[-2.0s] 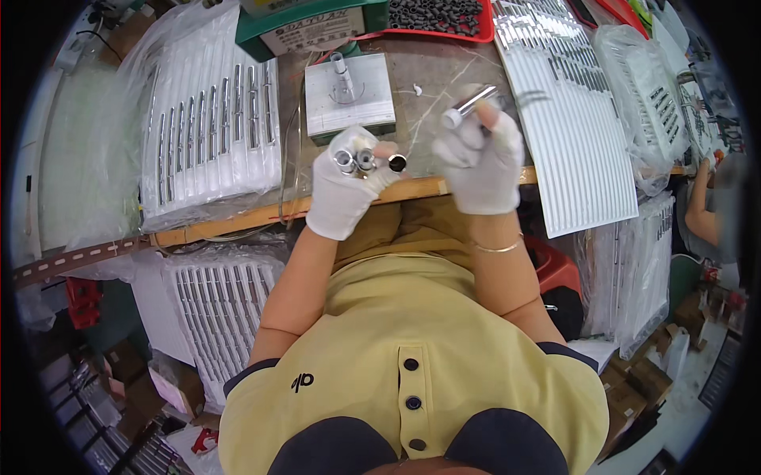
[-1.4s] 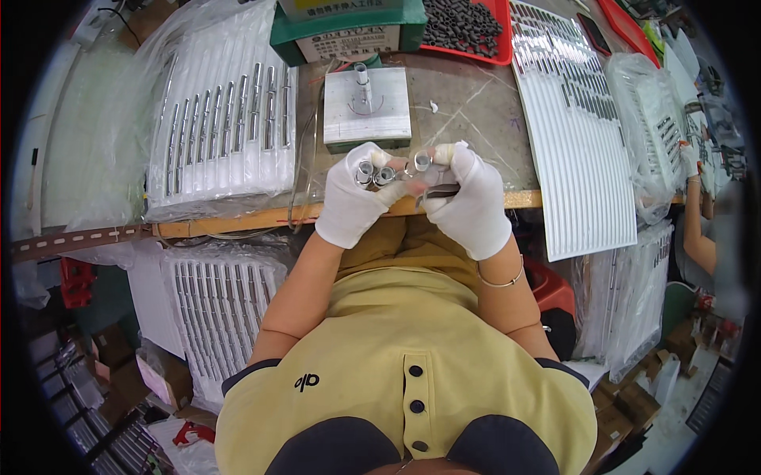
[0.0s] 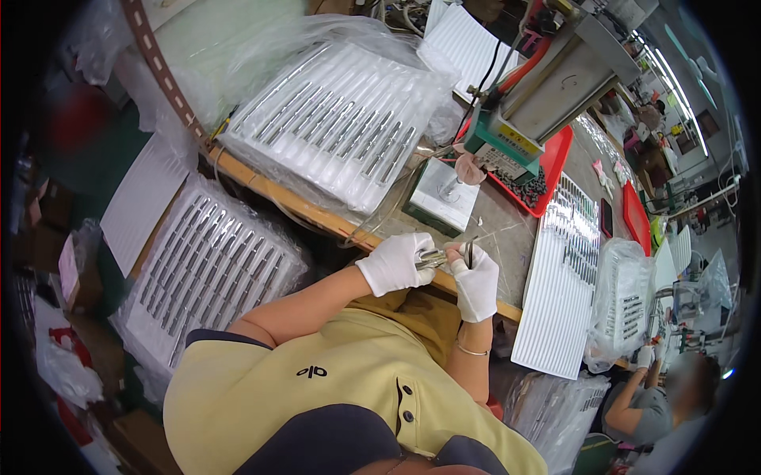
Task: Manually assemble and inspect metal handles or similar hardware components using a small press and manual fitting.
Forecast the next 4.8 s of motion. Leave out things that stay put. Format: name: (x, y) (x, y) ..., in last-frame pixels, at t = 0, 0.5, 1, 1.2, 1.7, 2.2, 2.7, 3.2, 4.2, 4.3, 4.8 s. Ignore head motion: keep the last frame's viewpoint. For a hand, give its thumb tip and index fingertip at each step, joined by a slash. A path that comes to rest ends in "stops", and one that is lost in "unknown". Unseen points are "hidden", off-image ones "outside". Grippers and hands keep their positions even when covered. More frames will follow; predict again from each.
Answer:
metal tweezers: (468, 253) (504, 267) (542, 224) (539, 209) (512, 188) (503, 221) (554, 253) (538, 257) (490, 267) (490, 268) (492, 260)
bunch of chrome tubes: (430, 259) (269, 133) (256, 120) (365, 181) (434, 218) (449, 193) (464, 219) (485, 230) (430, 232) stops
left hand: (431, 271)/(423, 257) (296, 144)/(284, 132) (273, 135)/(270, 123) (379, 204)/(370, 184) (447, 247)/(450, 230) (462, 220)/(462, 208) (483, 247)/(486, 233) (497, 261)/(502, 246) (457, 257)/(457, 242) stops
right hand: (451, 250)/(449, 247) (503, 269)/(504, 268) (546, 228)/(543, 231) (545, 215)/(543, 218) (517, 198)/(514, 193) (515, 228)/(512, 226) (557, 267)/(558, 259) (570, 257)/(574, 265) (485, 257)/(497, 247) (483, 258)/(496, 249) (474, 255)/(488, 243)

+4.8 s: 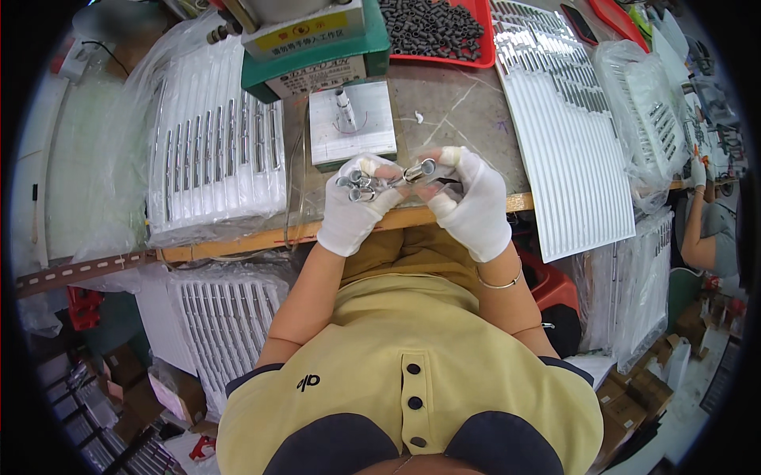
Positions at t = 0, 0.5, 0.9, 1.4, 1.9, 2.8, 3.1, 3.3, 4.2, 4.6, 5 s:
metal tweezers: (442, 182) (418, 177) (420, 175) (507, 171) (421, 189) (381, 101) (384, 106) (387, 111) (399, 130) (389, 179) (461, 156)
bunch of chrome tubes: (361, 185) (354, 169) (363, 184) (385, 195) (349, 187) (304, 117) (290, 129) (276, 141) (306, 174) (342, 207) (231, 380)
silver inner tube: (417, 172) (415, 162) (436, 161) (470, 160) (405, 168) hidden hidden hidden hidden hidden hidden
left hand: (411, 191)/(396, 176) (399, 180)/(383, 160) (398, 192)/(387, 177) (409, 203)/(398, 187) (381, 183)/(367, 183) (322, 125)/(302, 96) (322, 125)/(317, 111) (290, 128)/(285, 123) (341, 181)/(326, 172) (366, 218)/(340, 213) (246, 378)/(235, 375)
right hand: (415, 189)/(423, 163) (399, 181)/(404, 162) (402, 173)/(414, 166) (484, 173)/(478, 163) (402, 187)/(412, 177) (376, 115)/(383, 102) (346, 122)/(352, 110) (347, 124)/(367, 110) (365, 148)/(381, 110) (371, 190)/(370, 178) (446, 154)/(454, 143)

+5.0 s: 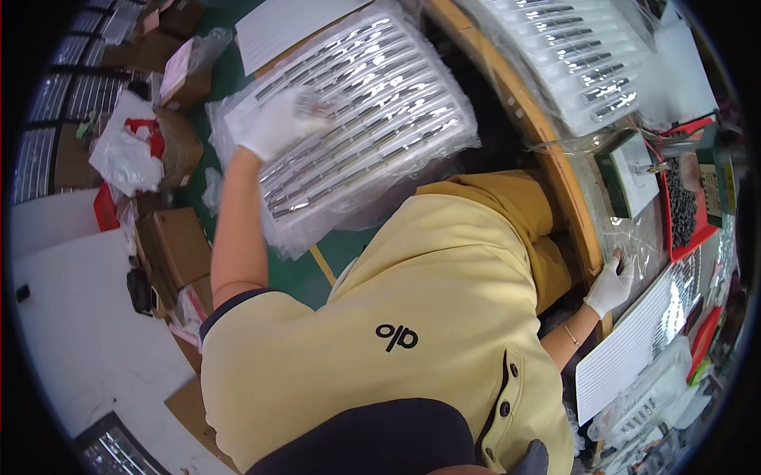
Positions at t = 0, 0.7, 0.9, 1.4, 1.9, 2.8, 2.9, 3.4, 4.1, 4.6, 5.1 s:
metal tweezers: (620, 261) (630, 251) (629, 250) (627, 251) (622, 249) (619, 254) (620, 254) (610, 250) (627, 245) hidden hidden
bunch of chrome tubes: (312, 112) (264, 131) (258, 118) hidden hidden hidden hidden hidden hidden hidden hidden
chrome tube assembly: (639, 164) (639, 164) (639, 164) (639, 164) (639, 164) (639, 164) (639, 164) (639, 164) (620, 182) (537, 199) (239, 104)
left hand: (330, 129)/(319, 115) (272, 151)/(261, 131) (261, 116)/(250, 112) (259, 121)/(244, 103) (239, 119)/(226, 103) (276, 119)/(260, 100) (282, 123)/(265, 104) (303, 90)/(292, 66) (616, 192)/(626, 180) (514, 192)/(521, 178) (232, 111)/(234, 104)
right hand: (620, 250)/(624, 252) (628, 243)/(630, 252) (628, 246)/(630, 253) (626, 245)/(631, 251) (622, 244)/(624, 246) (620, 245)/(621, 250) (620, 244)/(620, 250) (610, 244)/(615, 247) (623, 233)/(639, 229) (565, 230)/(578, 221) (626, 239)/(624, 240)

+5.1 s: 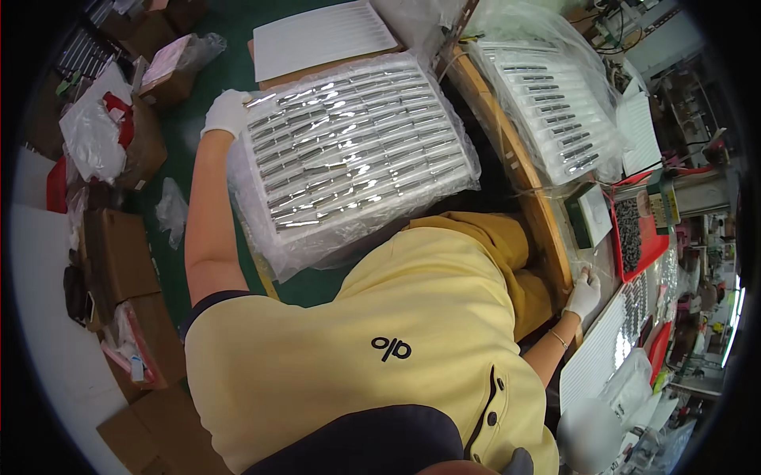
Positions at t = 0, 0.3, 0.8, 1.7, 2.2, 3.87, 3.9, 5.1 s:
left hand: (245, 106)/(247, 101) (245, 112)/(251, 105) (267, 114)/(252, 100) (295, 184)/(283, 152) (311, 165)/(305, 127) (533, 104)/(525, 83) (532, 94)/(522, 74) (571, 90)/(557, 76)
right hand: (585, 268)/(583, 271) (586, 268)/(585, 272) (585, 269)/(587, 273) (582, 266)/(584, 273) (578, 269)/(579, 274) (573, 268)/(574, 271) (574, 269)/(575, 272) (565, 275)/(572, 275)

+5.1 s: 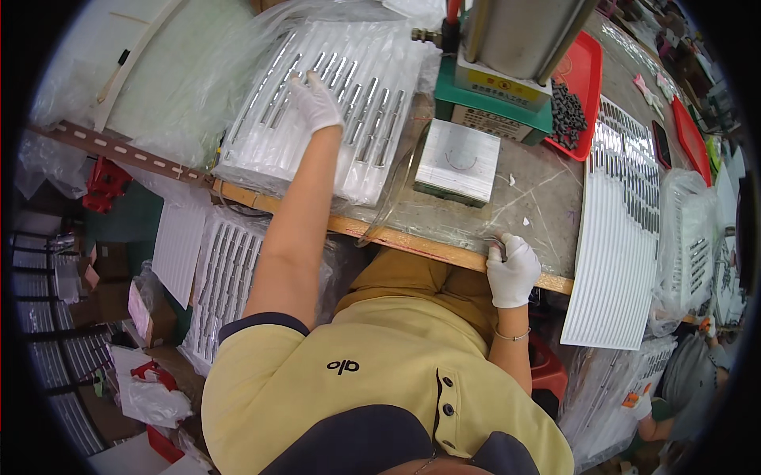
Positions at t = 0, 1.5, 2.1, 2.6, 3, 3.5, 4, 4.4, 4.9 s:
metal tweezers: (497, 246) (587, 153) (577, 141) (570, 131) (569, 131) (532, 211) (582, 227) (613, 220) (644, 211)
chrome outer tube: hidden hidden hidden hidden (383, 135) (501, 207) (524, 225) (525, 198) (486, 202)
left hand: (313, 75)/(296, 75) (383, 118)/(374, 104) (371, 117)/(360, 107) (364, 119)/(363, 100) (381, 142)/(382, 132) (491, 219)/(489, 199) (511, 234)/(513, 218) (508, 214)/(514, 193) (482, 216)/(486, 197)
right hand: (493, 244)/(500, 239) (597, 165)/(593, 161) (590, 154)/(587, 154) (573, 137)/(575, 141) (573, 137)/(575, 140) (544, 219)/(542, 210) (587, 233)/(585, 228) (629, 210)/(635, 213) (641, 218)/(639, 216)

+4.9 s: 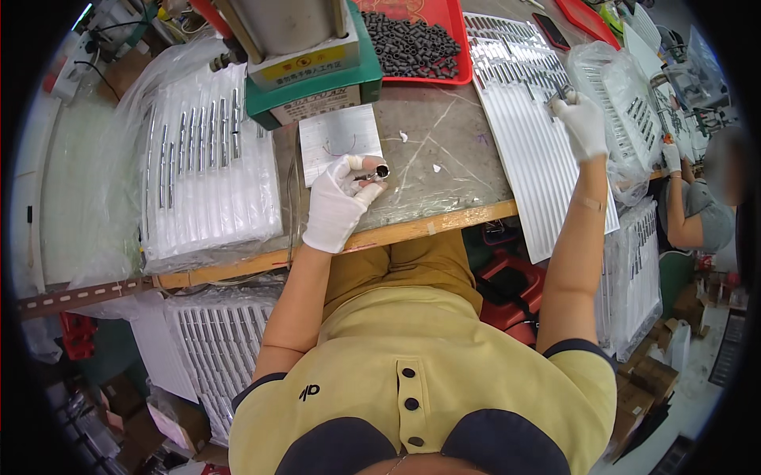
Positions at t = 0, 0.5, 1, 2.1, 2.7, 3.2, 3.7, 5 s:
metal tweezers: (556, 100) (398, 184) (346, 137) (459, 73) (442, 72) (432, 113) (464, 155) (416, 178)
chrome outer tube: (375, 175) (363, 190) (329, 147) (340, 135) stops
chrome outer tube: hidden hidden hidden (245, 192) (364, 174) (383, 156) (433, 163) (382, 188)
silver inner tube: (567, 94) (381, 169) hidden hidden hidden hidden hidden hidden
small black plastic insert: hidden hidden hidden hidden hidden (411, 118) (448, 157) hidden
left hand: (386, 187)/(380, 168) (384, 199)/(370, 178) (206, 190)/(192, 182) (253, 197)/(248, 191) (367, 191)/(361, 173) (382, 172)/(378, 158) (428, 172)/(425, 159) (394, 196)/(385, 181)
right hand: (557, 108)/(554, 106) (390, 191)/(392, 172) (344, 147)/(352, 121) (469, 81)/(469, 79) (451, 77)/(450, 74) (448, 113)/(447, 105) (476, 159)/(472, 154) (406, 181)/(415, 163)

